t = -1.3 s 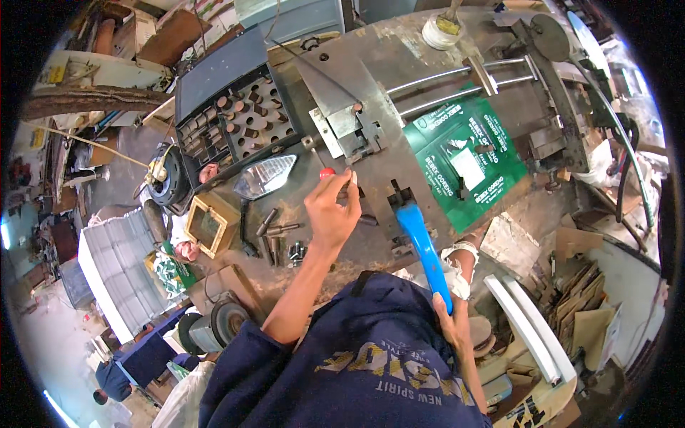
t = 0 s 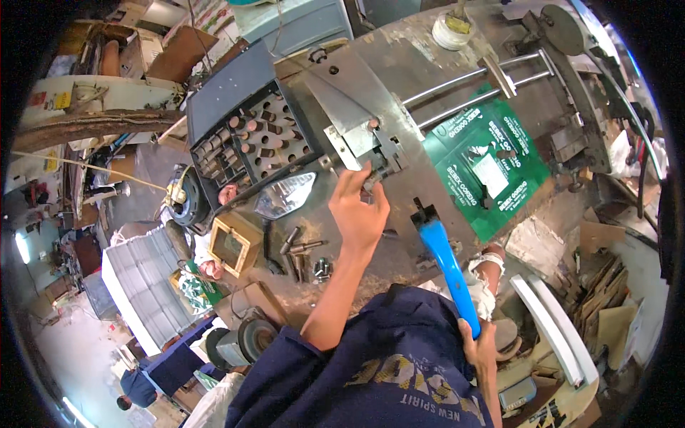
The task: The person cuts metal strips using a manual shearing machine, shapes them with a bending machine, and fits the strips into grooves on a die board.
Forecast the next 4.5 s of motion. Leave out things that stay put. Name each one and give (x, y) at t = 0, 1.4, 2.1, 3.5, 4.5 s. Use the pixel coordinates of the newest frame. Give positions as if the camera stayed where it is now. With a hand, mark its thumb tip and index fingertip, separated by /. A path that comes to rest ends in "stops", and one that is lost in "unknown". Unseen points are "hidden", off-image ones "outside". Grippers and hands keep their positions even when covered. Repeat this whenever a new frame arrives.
thin steel strip: (330, 83) (348, 149) (349, 137) (346, 116) (583, 304)
left hand: (375, 183)/(370, 167) (338, 164)/(335, 153) (347, 140)/(347, 132) (337, 116)/(348, 108) (506, 364)/(503, 350)
right hand: (462, 322)/(469, 315) (460, 323)/(464, 319) (456, 327)/(463, 321) (458, 326)/(467, 314) (509, 388)/(537, 366)

